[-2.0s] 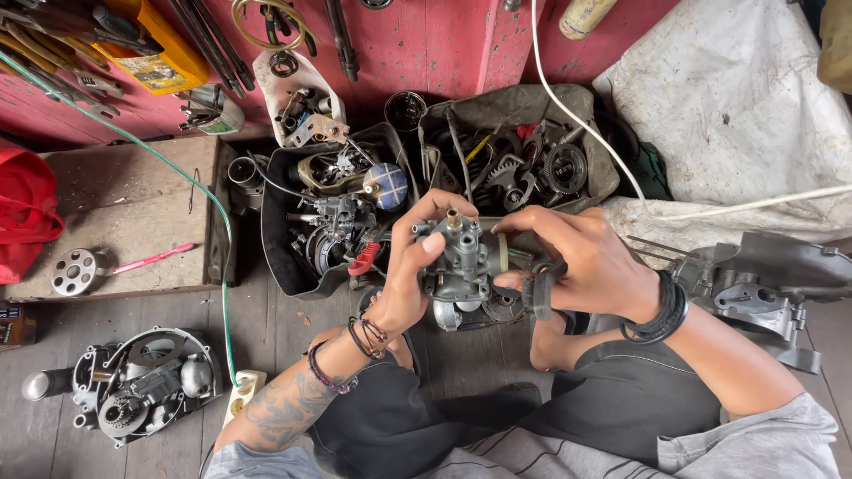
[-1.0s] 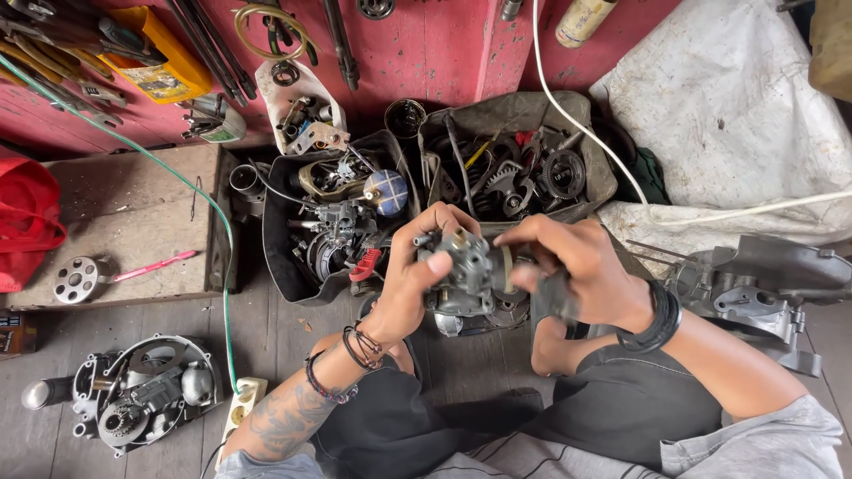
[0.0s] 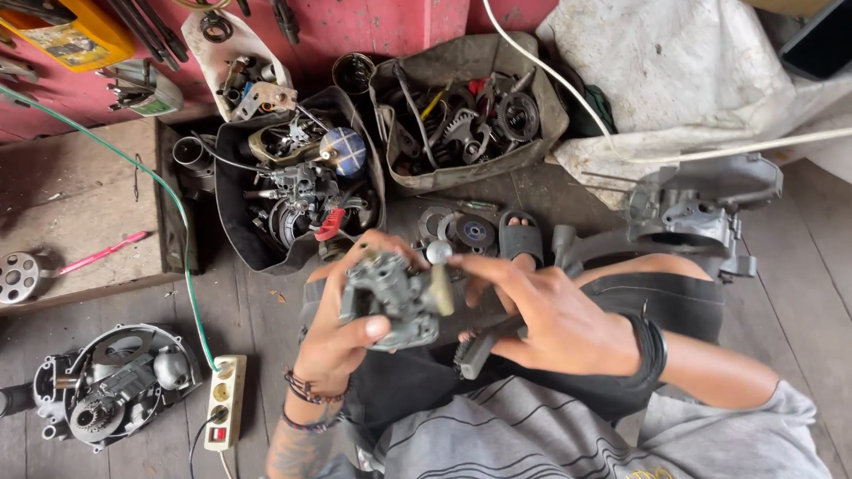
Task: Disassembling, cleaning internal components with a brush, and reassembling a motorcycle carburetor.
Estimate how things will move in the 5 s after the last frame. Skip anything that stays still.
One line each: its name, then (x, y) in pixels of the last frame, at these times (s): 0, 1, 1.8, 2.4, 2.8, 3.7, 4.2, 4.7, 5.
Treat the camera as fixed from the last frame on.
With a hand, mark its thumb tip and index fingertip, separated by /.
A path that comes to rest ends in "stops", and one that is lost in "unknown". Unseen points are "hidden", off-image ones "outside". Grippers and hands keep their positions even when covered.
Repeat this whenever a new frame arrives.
grey metal carburetor body with cream cap: (394, 298) (383, 308) (400, 231) (399, 242) (398, 242) (400, 235) (408, 230) (406, 231) (401, 237)
small dark cleaning brush: (482, 346) (507, 290) (463, 209) (459, 248) (463, 262) (466, 271) (485, 261) (468, 276) (465, 287)
left hand: (384, 329)/(404, 260) (344, 286)/(410, 264) (394, 242)/(397, 218) (414, 258)/(389, 221) (390, 253)/(383, 225) (405, 259)/(387, 229) (426, 253)/(390, 220) (432, 255)/(383, 221) (427, 254)/(378, 228)
right hand: (468, 335)/(461, 253) (495, 320)/(499, 270) (480, 226)/(468, 207) (464, 253)/(465, 241) (469, 265)/(471, 252) (470, 273)/(474, 261) (485, 269)/(493, 262) (467, 281)/(477, 269) (465, 294)/(474, 284)

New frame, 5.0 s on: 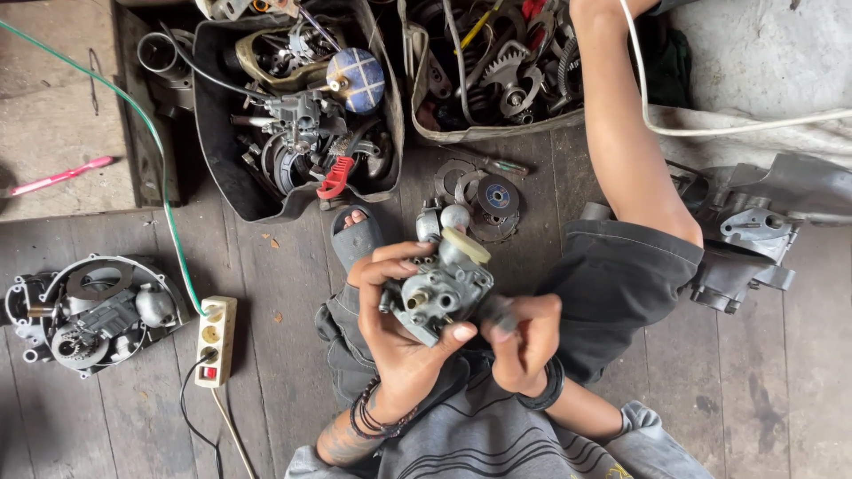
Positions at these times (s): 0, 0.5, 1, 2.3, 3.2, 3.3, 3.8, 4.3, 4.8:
grey metal carburetor body with cream cap: (442, 290) (435, 275) (446, 279) (462, 261) (474, 292) (475, 299) (454, 289) (453, 276) (458, 274)
small dark cleaning brush: (498, 315) (490, 298) (495, 302) (511, 296) (522, 327) (558, 324) (604, 280) (595, 268) (596, 261)
left hand: (476, 326)/(411, 268) (467, 315)/(407, 256) (475, 325)/(418, 257) (472, 307)/(435, 239) (450, 314)/(450, 268) (446, 316)/(449, 269) (426, 310)/(431, 273) (434, 298)/(433, 258) (447, 291)/(442, 254)
right hand: (498, 325)/(510, 312) (501, 308)/(512, 294) (510, 304)/(519, 295) (523, 290)/(513, 274) (534, 324)/(523, 296) (576, 334)/(545, 277) (568, 297)/(550, 274) (556, 280)/(544, 272) (556, 274)/(544, 267)

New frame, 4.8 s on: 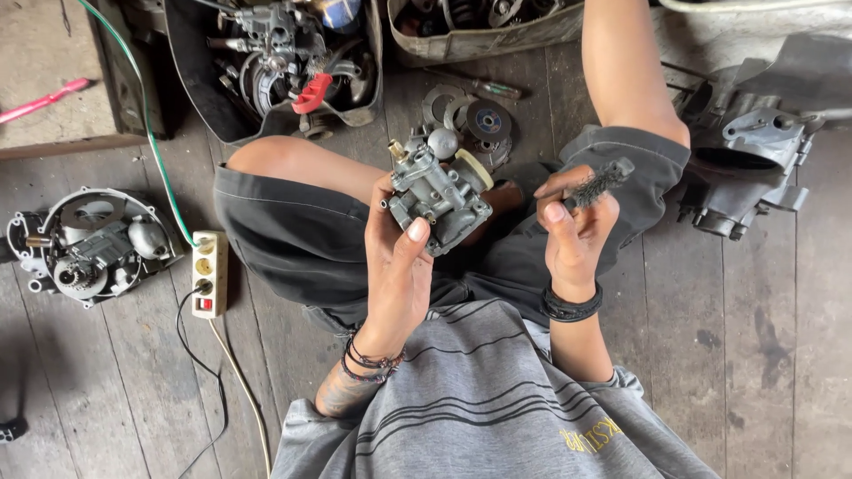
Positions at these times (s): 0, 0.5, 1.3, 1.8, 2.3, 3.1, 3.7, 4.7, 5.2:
grey metal carburetor body with cream cap: (435, 197) (435, 189) (433, 192) (418, 197) (418, 204) (415, 202) (443, 200) (444, 201) (454, 198)
small dark cleaning brush: (595, 186) (620, 186) (528, 162) (507, 157) (498, 160) (483, 166) (510, 158) (513, 207) (492, 222)
left hand: (421, 215)/(419, 176) (422, 205)/(420, 167) (423, 210)/(418, 171) (403, 211)/(404, 179) (404, 219)/(404, 184) (401, 218)/(401, 190) (423, 213)/(425, 183) (470, 243)/(435, 179) (489, 250)/(455, 186)
right hand: (549, 202)/(537, 196) (567, 197)/(558, 191) (488, 171)/(484, 173) (510, 188)/(509, 171) (506, 173)/(503, 166) (482, 183)/(489, 161) (523, 154)/(505, 140) (506, 220)/(503, 212) (497, 233)/(498, 222)

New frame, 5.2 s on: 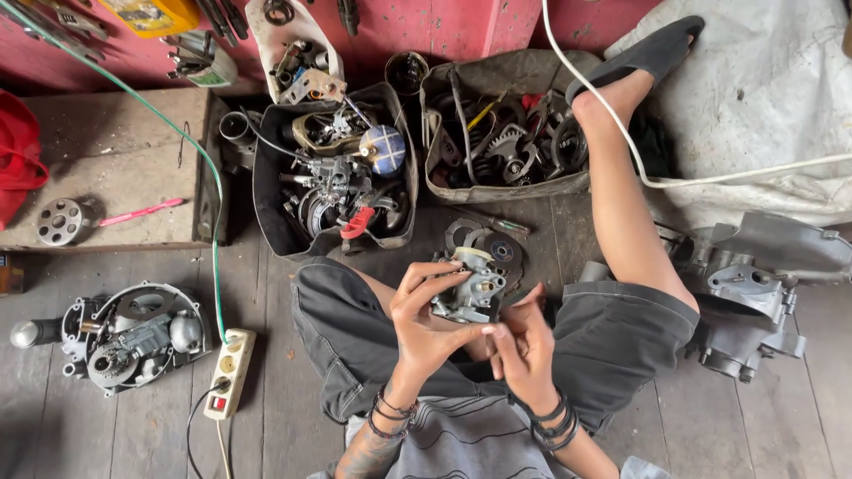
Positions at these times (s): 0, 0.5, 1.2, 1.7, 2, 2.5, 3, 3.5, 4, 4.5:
grey metal carburetor body with cream cap: (469, 286) (479, 298) (442, 281) (444, 282) (445, 282) (446, 285) (451, 281) (453, 293) (455, 293) (467, 305)
small dark cleaning brush: (498, 313) (516, 304) hidden hidden hidden (501, 278) (491, 309) hidden hidden hidden
left hand: (495, 329)/(469, 276) (506, 335)/(477, 283) (461, 330)/(426, 271) (466, 330)/(431, 269) (467, 329)/(434, 268) (451, 327)/(433, 261) (462, 333)/(439, 270) (491, 334)/(439, 286) (495, 339)/(433, 267) (503, 350)/(444, 267)
right hand: (502, 323)/(503, 313) (520, 304)/(510, 301) (489, 297)/(492, 285) (493, 299)/(495, 287) (495, 288)/(500, 283) (499, 284)/(513, 290) (504, 304)/(502, 305) (499, 302)/(506, 337) (499, 303)/(492, 327) (509, 288)/(506, 320)

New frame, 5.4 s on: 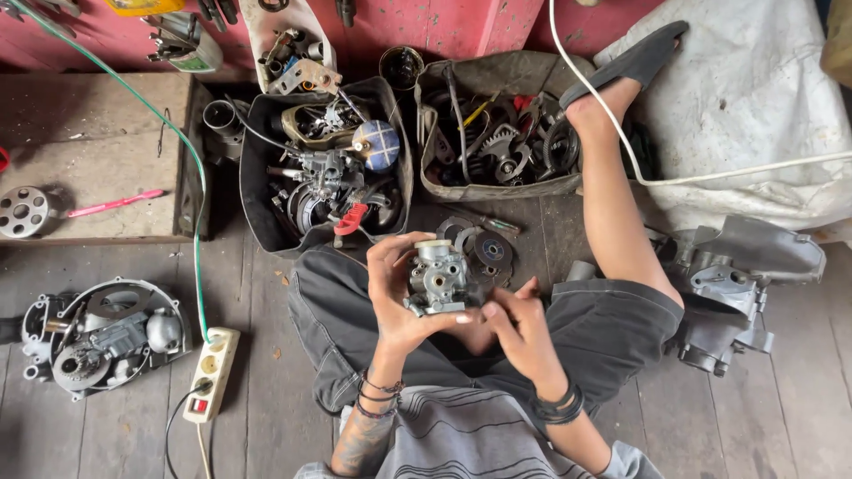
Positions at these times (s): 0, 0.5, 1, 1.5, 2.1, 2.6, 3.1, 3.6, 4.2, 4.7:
grey metal carburetor body with cream cap: (439, 279) (457, 274) (457, 294) (460, 287) (470, 283) (421, 280) (409, 285) (422, 287) (491, 319) (493, 308)
small dark cleaning brush: (485, 295) (527, 277) (560, 287) (523, 305) (572, 302) (531, 291) (464, 332) (518, 304) (590, 282) (553, 275)
left hand: (476, 320)/(410, 241) (493, 329)/(436, 222) (498, 343)/(441, 245) (495, 308)/(455, 249) (488, 305)/(460, 244) (407, 329)/(437, 223) (439, 327)/(403, 219) (460, 331)/(431, 232) (517, 341)/(495, 274) (484, 308)/(503, 267)
right hand: (489, 301)/(493, 321) (504, 280)/(510, 269) (574, 283)/(555, 272) (534, 311)/(520, 263) (496, 290)/(507, 277) (498, 350)/(512, 252) (482, 346)/(475, 326) (525, 320)/(525, 305) (555, 279)/(569, 285) (539, 253)/(563, 273)

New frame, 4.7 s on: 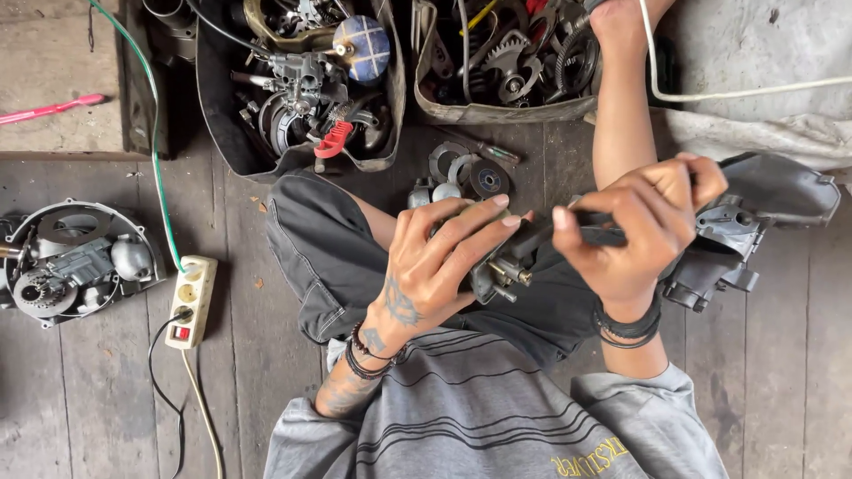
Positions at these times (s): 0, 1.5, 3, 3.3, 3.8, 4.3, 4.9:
grey metal carburetor body with cream cap: (495, 261) (493, 251) (470, 209) (476, 220) (482, 215) (471, 210) (469, 244)
small dark cleaning brush: (566, 226) (563, 216) (492, 257) (521, 257) (521, 262) (486, 274) (512, 280)
left hand: (484, 260)/(510, 216) (498, 230)/(512, 199) (480, 243)/(475, 178) (493, 252)/(496, 184) (501, 260)/(482, 179) (494, 236)/(445, 166) (500, 246)/(460, 192)
right hand: (553, 201)/(577, 224) (569, 201)/(563, 202) (514, 278)/(497, 261) (540, 278)/(523, 262) (535, 278)/(518, 260) (509, 282)/(503, 264) (542, 270)/(525, 257)

